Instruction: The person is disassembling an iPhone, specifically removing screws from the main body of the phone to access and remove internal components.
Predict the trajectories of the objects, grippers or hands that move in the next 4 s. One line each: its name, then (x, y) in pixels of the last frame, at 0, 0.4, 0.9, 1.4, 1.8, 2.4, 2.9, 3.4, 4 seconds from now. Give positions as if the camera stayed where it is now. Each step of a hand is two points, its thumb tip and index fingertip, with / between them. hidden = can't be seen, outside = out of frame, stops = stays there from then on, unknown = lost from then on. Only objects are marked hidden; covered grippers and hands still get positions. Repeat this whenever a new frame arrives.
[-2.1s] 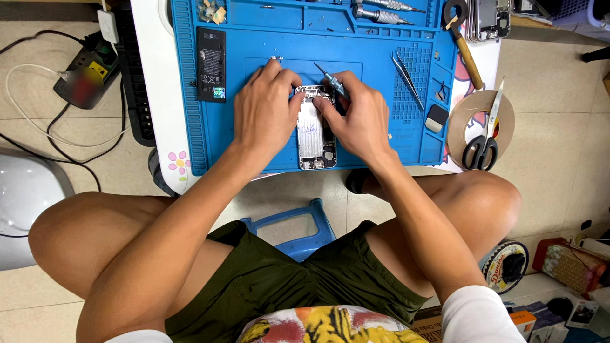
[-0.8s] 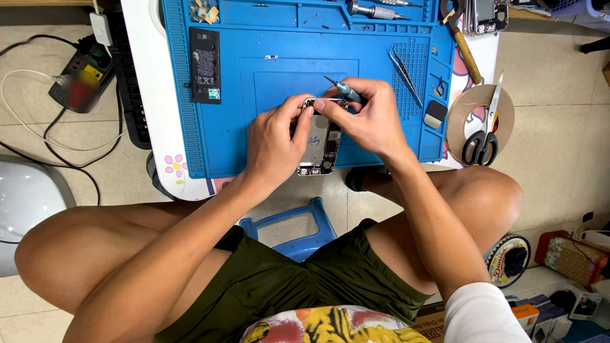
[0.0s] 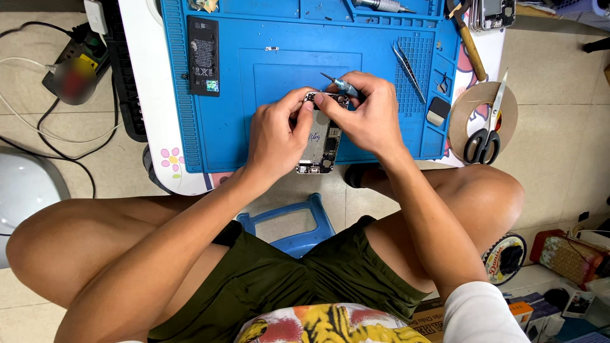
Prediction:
light blue precision screwdriver: (346, 88) (344, 90) (345, 88) (341, 92) (333, 95) (331, 94) (333, 93) (334, 95) (353, 76)
left hand: (306, 105)/(320, 97) (305, 104)/(319, 94) (305, 105)/(321, 100) (307, 109)/(315, 96) (300, 129)/(304, 98) (302, 129)/(305, 98) (302, 124)/(306, 101) (300, 112)/(305, 112) (305, 109)/(309, 108)
right hand: (318, 101)/(326, 96) (317, 100)/(326, 98) (317, 101)/(326, 98) (316, 101)/(325, 99) (312, 108)/(319, 105) (312, 108)/(322, 110) (314, 110)/(325, 97) (314, 110)/(325, 101) (329, 82)/(334, 78)

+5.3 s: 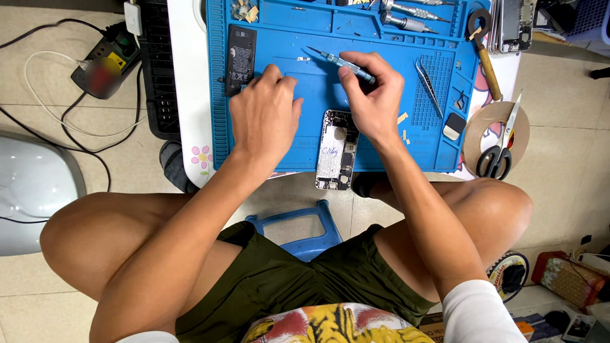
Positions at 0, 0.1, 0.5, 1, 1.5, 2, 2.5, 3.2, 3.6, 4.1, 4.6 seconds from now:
light blue precision screwdriver: (347, 66) (359, 63) (380, 88) (398, 94) (423, 98) (420, 97) (419, 96) (424, 94) (389, 110) (363, 111) (363, 110)
left hand: (299, 101)/(286, 94) (298, 93)/(290, 83) (339, 80)/(348, 63) (355, 83)/(361, 73) (364, 94)/(368, 85) (363, 97)/(372, 89) (364, 98)/(372, 90) (362, 101)/(370, 81) (318, 116)/(323, 108) (320, 126)/(327, 110) (320, 127)/(326, 116)
right hand: (343, 67)/(341, 56) (357, 63)/(353, 54) (385, 84)/(374, 84) (405, 91)/(397, 85) (429, 96)/(419, 91) (427, 93)/(417, 88) (426, 92)/(416, 88) (436, 89)/(422, 86) (382, 105)/(380, 105) (351, 108)/(354, 106) (351, 106)/(354, 107)

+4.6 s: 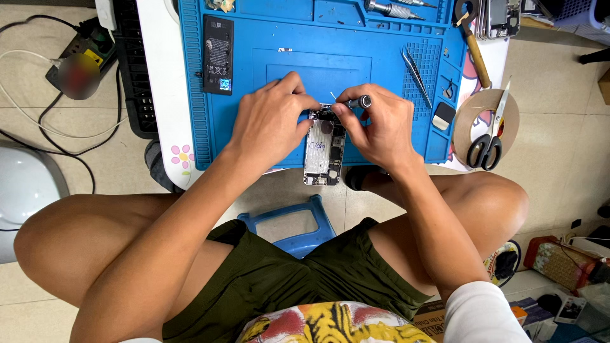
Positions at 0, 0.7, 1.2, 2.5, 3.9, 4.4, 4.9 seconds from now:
light blue precision screwdriver: (349, 104) (346, 106) (341, 105) (335, 108) (323, 110) (325, 110) (328, 111)
right hand: (337, 100)/(339, 101) (333, 105)/(335, 102) (330, 106)/(336, 99) (330, 109)/(339, 96) (330, 112)/(342, 107) (328, 107)/(347, 109) (327, 103)/(352, 106)

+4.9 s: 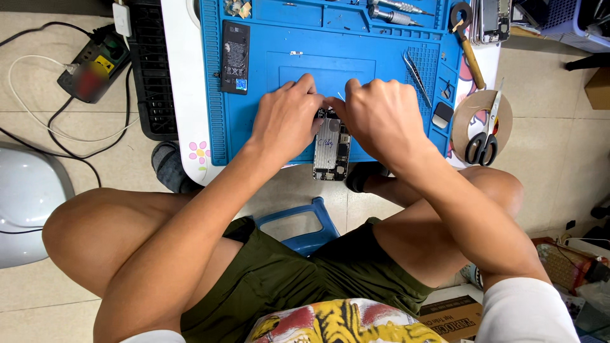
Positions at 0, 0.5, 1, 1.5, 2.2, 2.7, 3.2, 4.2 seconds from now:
right hand: (338, 102)/(362, 105) (344, 111)/(351, 102) (334, 110)/(350, 95) (343, 108)/(351, 104) (338, 104)/(361, 106) (340, 102)/(366, 111) (338, 107)/(358, 113) (348, 88)/(368, 91)

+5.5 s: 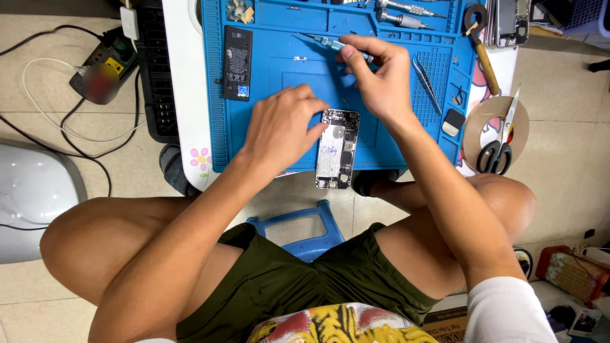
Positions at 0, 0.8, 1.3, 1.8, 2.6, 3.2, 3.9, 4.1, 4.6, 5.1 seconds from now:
light blue precision screwdriver: (343, 48) (402, 84) (411, 81) (419, 82) (419, 81) (399, 82) (404, 85) (407, 82) (396, 95) (374, 105)
left hand: (327, 126)/(327, 108) (362, 83)/(366, 69) (364, 84)/(368, 76) (364, 89)/(365, 83) (366, 93)/(367, 86) (361, 90)/(365, 83) (361, 90)/(362, 83) (363, 91)/(365, 81) (332, 123)/(321, 106) (322, 127)/(322, 109)
right hand: (345, 48)/(339, 40) (412, 72)/(397, 77) (421, 69)/(413, 77) (429, 73)/(419, 77) (427, 67)/(418, 76) (414, 69)/(396, 76) (421, 71)/(404, 81) (427, 66)/(409, 77) (398, 81)/(401, 93) (358, 96)/(364, 104)

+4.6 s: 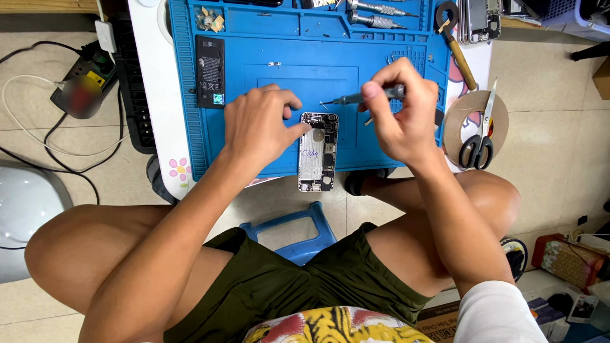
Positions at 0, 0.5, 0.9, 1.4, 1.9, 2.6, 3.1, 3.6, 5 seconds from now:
light blue precision screwdriver: (365, 96) (346, 107) (345, 107) (344, 108) (344, 108) (374, 85) (378, 83) (384, 84) (386, 84)
left hand: (310, 126)/(298, 110) (300, 131)/(300, 113) (300, 129)/(299, 111) (300, 130)/(299, 112) (300, 130)/(299, 112) (320, 103)/(320, 88) (327, 100)/(328, 89) (328, 98)/(332, 88) (329, 96)/(331, 85)
right hand: (366, 83)/(371, 94) (330, 99)/(337, 106) (329, 100)/(336, 107) (328, 100)/(335, 107) (329, 101)/(335, 108) (387, 67)/(388, 78) (391, 66)/(392, 76) (399, 69)/(395, 75) (397, 72)/(385, 77)

